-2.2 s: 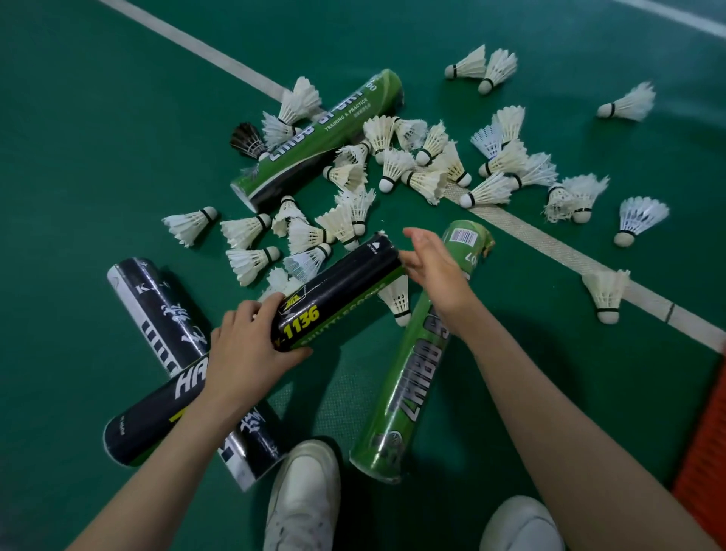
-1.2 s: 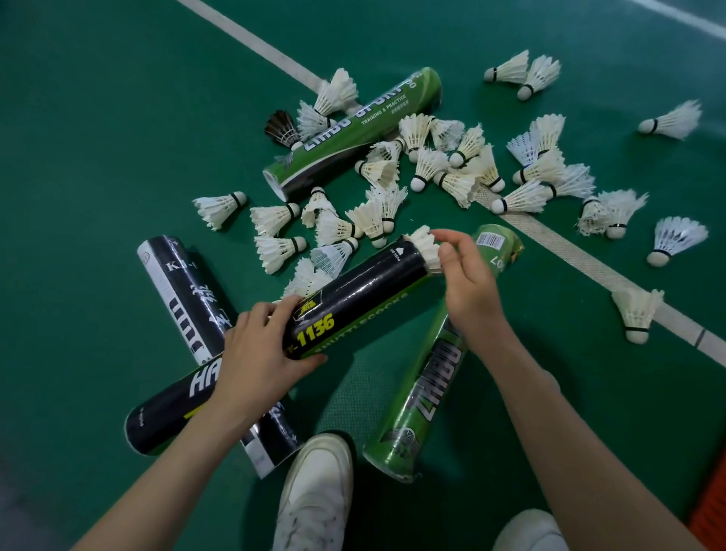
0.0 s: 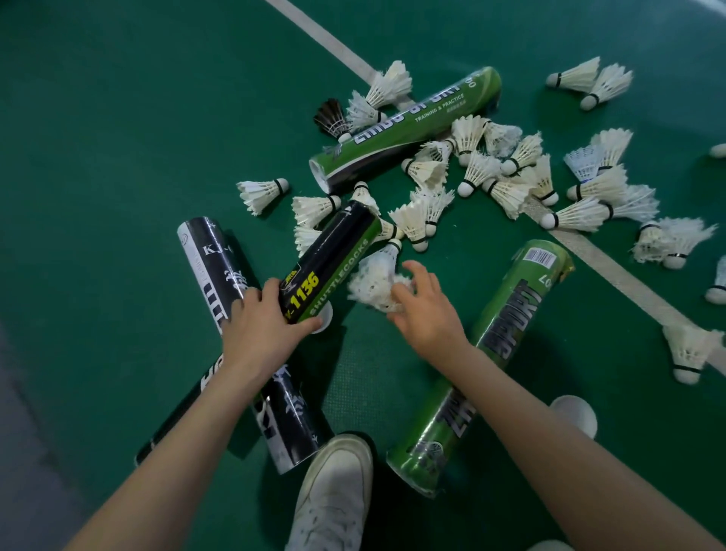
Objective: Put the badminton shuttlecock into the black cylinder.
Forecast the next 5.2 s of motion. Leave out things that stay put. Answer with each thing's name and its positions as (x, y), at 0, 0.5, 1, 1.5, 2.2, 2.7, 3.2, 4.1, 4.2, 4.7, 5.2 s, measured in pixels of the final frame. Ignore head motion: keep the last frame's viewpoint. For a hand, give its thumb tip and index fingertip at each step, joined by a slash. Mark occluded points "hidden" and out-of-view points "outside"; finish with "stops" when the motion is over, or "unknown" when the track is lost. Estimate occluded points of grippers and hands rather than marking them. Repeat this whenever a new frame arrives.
black shuttlecock tube with yellow 1136 lettering: (270, 327) (307, 337) (325, 344) (333, 343) (327, 321) (291, 339) (301, 338) (317, 331) (328, 325) (315, 322) (281, 312)
white feather shuttlecock: (378, 289) (442, 336) (469, 325) (588, 246) hidden hidden hidden hidden hidden hidden hidden
ragged white shuttlecock: hidden hidden hidden (446, 318) (446, 318) (424, 301) (452, 285) (500, 231) (484, 220) hidden hidden
bluish-white shuttlecock: (383, 257) (383, 257) (383, 257) (383, 257) (383, 257) (383, 257) (383, 257) (383, 257) (385, 258) (391, 262) (396, 266)
left hand: (324, 314)/(279, 281) (371, 332)/(329, 281) (390, 343)/(352, 288) (396, 351)/(364, 288) (384, 332)/(357, 265) (360, 332)/(324, 278) (368, 334)/(334, 277) (375, 336)/(345, 275) (383, 331)/(351, 271) (371, 330)/(343, 267) (337, 306)/(295, 258)
right hand: (390, 307)/(396, 296) (440, 314)/(450, 303) (483, 311)/(482, 301) (605, 250)/(600, 239) (501, 237)/(476, 227) (453, 327)/(415, 285) (491, 275)/(493, 272) (507, 214)/(517, 214) (484, 225)/(474, 233) (495, 212)/(456, 203) (392, 287)/(382, 264)

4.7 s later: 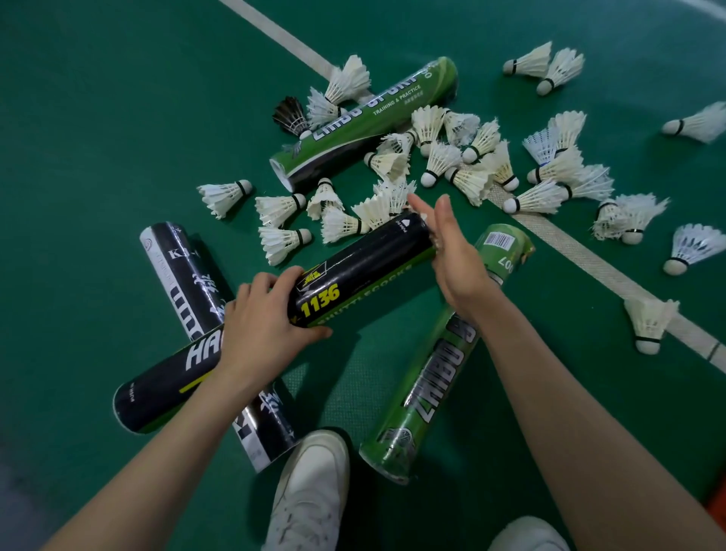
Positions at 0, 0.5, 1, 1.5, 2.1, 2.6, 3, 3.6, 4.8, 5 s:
black shuttlecock tube with yellow 1136 lettering: (276, 320) (242, 313) (246, 326) (277, 322) (318, 317) (251, 301) (246, 308) (308, 306) (272, 330) (280, 328)
bluish-white shuttlecock: (364, 254) (359, 260) (387, 270) (492, 250) (488, 247) hidden hidden hidden hidden hidden
cream feather shuttlecock: (373, 211) (373, 211) (373, 211) (373, 211) (373, 211) (373, 211) (372, 221) (466, 202) hidden hidden
white feather shuttlecock: (341, 225) (341, 225) (341, 225) (341, 225) (341, 225) (341, 225) (341, 225) (341, 225) (458, 231) (482, 232)
left hand: (333, 324)/(301, 264) (299, 303)/(255, 258) (308, 316)/(266, 267) (334, 330)/(308, 263) (367, 340)/(342, 265) (312, 291)/(270, 244) (308, 292)/(264, 250) (360, 319)/(330, 250) (339, 323)/(305, 267) (350, 326)/(319, 264)
right hand: (440, 199)/(408, 192) (358, 281)/(347, 259) (393, 283)/(402, 277) (515, 246)/(516, 239) (503, 216)/(463, 205) (399, 234)/(398, 202) (386, 230)/(381, 213) (469, 194)/(464, 205) (466, 225)/(474, 221) (482, 231)/(496, 208)

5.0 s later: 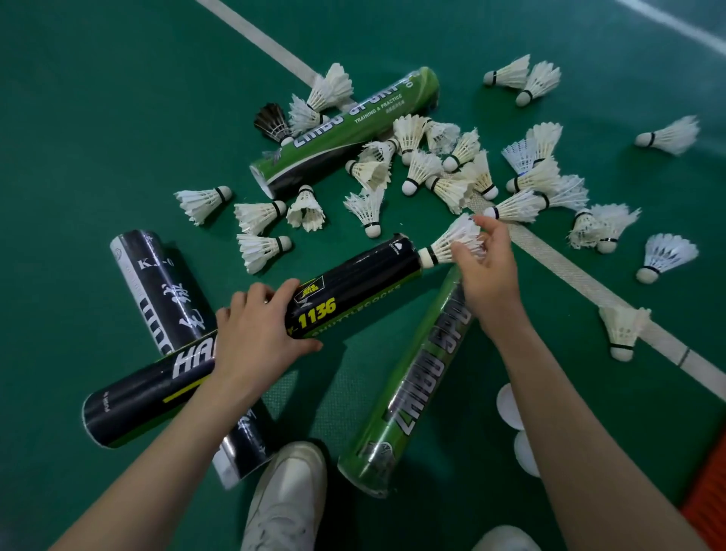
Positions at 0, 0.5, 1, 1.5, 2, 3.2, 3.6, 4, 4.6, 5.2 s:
black shuttlecock tube with yellow 1136 lettering: (254, 339) (313, 336) (372, 323) (423, 321) (426, 312) (409, 259) (397, 220) (416, 197) (433, 166) (430, 161)
white feather shuttlecock: (454, 242) (509, 270) hidden hidden hidden hidden hidden hidden hidden hidden
white feather shuttlecock: (623, 331) (623, 331) (623, 331) (608, 323) (638, 292) hidden hidden hidden hidden hidden
white feather shuttlecock: (516, 208) (516, 208) (516, 208) (516, 208) (516, 208) (516, 208) (516, 208) (507, 210) (603, 133) (589, 121)
left hand: (325, 336)/(295, 273) (368, 358)/(346, 281) (440, 342)/(422, 271) (498, 349)/(479, 279) (492, 334)/(475, 268) (465, 298)/(438, 226) (459, 228)/(420, 186) (464, 203)/(430, 166) (467, 183)/(441, 134) (469, 186)/(459, 123)
right hand: (457, 240)/(471, 217) (528, 237)/(497, 216) (572, 258)/(547, 251) (615, 342)/(624, 308) (657, 279)/(653, 287) (601, 177)/(559, 190) (534, 220)/(532, 209) (524, 201)/(527, 193) (653, 111)/(646, 100) (621, 85)/(596, 84)

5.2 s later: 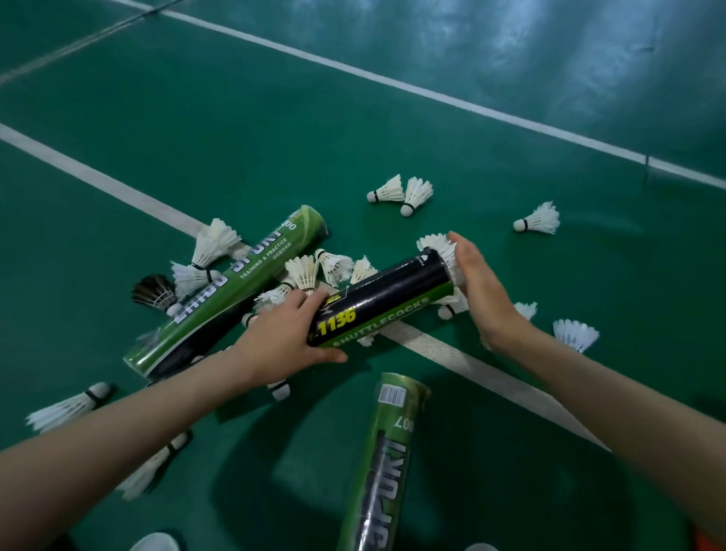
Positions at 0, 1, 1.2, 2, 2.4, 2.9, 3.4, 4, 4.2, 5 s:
black shuttlecock tube with yellow 1136 lettering: (309, 332) (337, 370) (321, 372) (326, 360) (339, 357) (350, 371) (344, 370) (326, 364) (326, 361) (307, 373)
white feather shuttlecock: (525, 311) (525, 311) (501, 338) (497, 274) (485, 282) hidden hidden hidden hidden hidden
bluish-white shuttlecock: (575, 335) (575, 335) (575, 335) (575, 335) (575, 335) (575, 335) (542, 372) (469, 278) (468, 280) hidden
left hand: (354, 354)/(333, 282) (401, 391)/(375, 324) (386, 387)/(359, 321) (382, 376)/(357, 308) (393, 373)/(368, 303) (416, 388)/(396, 322) (412, 384)/(391, 316) (382, 378)/(354, 312) (382, 375)/(353, 309) (366, 378)/(334, 319)
right hand: (461, 238)/(445, 228) (520, 331)/(523, 321) (503, 334)/(513, 328) (496, 268)/(507, 281) (502, 266)/(477, 251) (529, 311)/(530, 301) (530, 340)/(533, 343) (473, 261)/(469, 266) (470, 262)/(464, 266) (454, 336)/(461, 324)

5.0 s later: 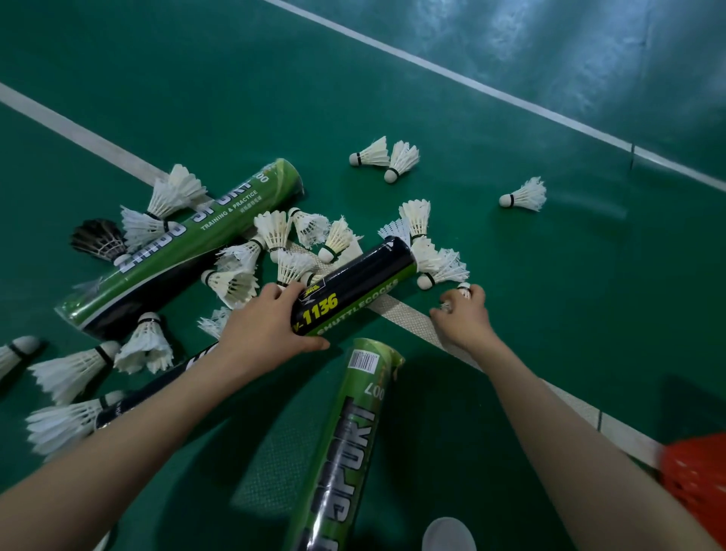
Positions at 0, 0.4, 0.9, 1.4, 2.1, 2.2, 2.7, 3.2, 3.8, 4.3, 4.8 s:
black shuttlecock tube with yellow 1136 lettering: (270, 332) (266, 338) (292, 334) (264, 339) (257, 346) (258, 347) (285, 332) (281, 332) (282, 357) (280, 374) (293, 374)
frayed white shuttlecock: (456, 298) (465, 275) (454, 265) hidden hidden hidden hidden hidden hidden hidden hidden
white feather shuttlecock: (445, 268) (445, 268) (445, 268) (445, 268) (440, 291) (451, 274) (446, 242) (443, 253) hidden hidden hidden
round white plastic lid: (448, 536) (448, 536) (448, 536) (448, 536) (448, 536) (448, 536) (448, 536) (448, 536) (448, 536) (448, 536) (452, 506)
left hand: (335, 340)/(304, 276) (335, 347)/(310, 280) (350, 358)/(337, 282) (329, 348)/(306, 284) (324, 354)/(301, 289) (325, 356)/(303, 290) (342, 351)/(321, 280) (338, 349)/(321, 275) (348, 372)/(329, 308) (349, 405)/(353, 329) (360, 409)/(365, 330)
right hand: (433, 305)/(441, 294) (460, 257)/(467, 260) (465, 221)/(421, 226) (456, 250)/(459, 240) (452, 265)/(445, 264) (466, 252)/(459, 249) (467, 222)/(457, 225) (452, 225)/(431, 219) (442, 273)/(428, 271) (458, 400)/(452, 422) (441, 469)/(447, 463)

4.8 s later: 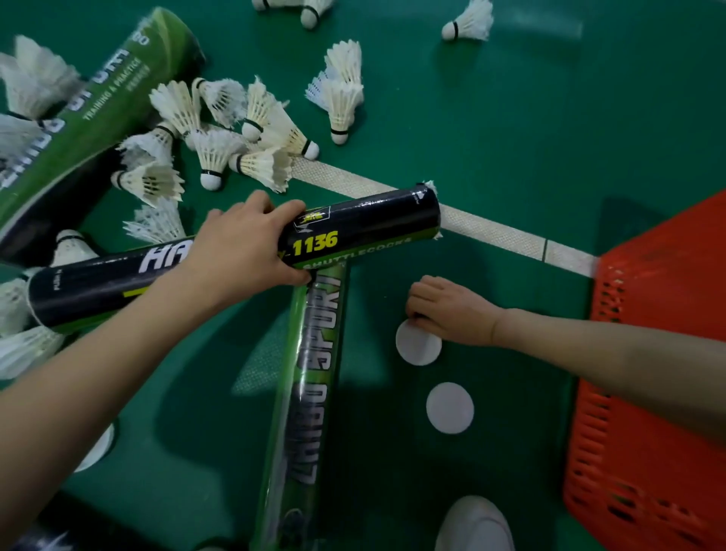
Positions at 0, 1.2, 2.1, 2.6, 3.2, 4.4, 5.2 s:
black shuttlecock tube with yellow 1136 lettering: (238, 256) (204, 235) (193, 230) (198, 228) (189, 221) (200, 235) (222, 229)
round white plastic lid: (419, 342) (392, 204) (384, 208) (384, 208) (384, 208) (389, 216) (372, 112)
left hand: (315, 275)/(306, 198) (277, 239)/(243, 168) (263, 244)/(236, 173) (259, 249)/(239, 180) (251, 242)/(233, 174) (270, 234)/(246, 169) (289, 236)/(253, 167)
right hand: (406, 316)/(412, 311) (406, 185)/(390, 184) (342, 166)/(359, 123) (337, 157)/(372, 135) (350, 166)/(375, 124) (380, 241)/(371, 199) (341, 115)/(351, 88)

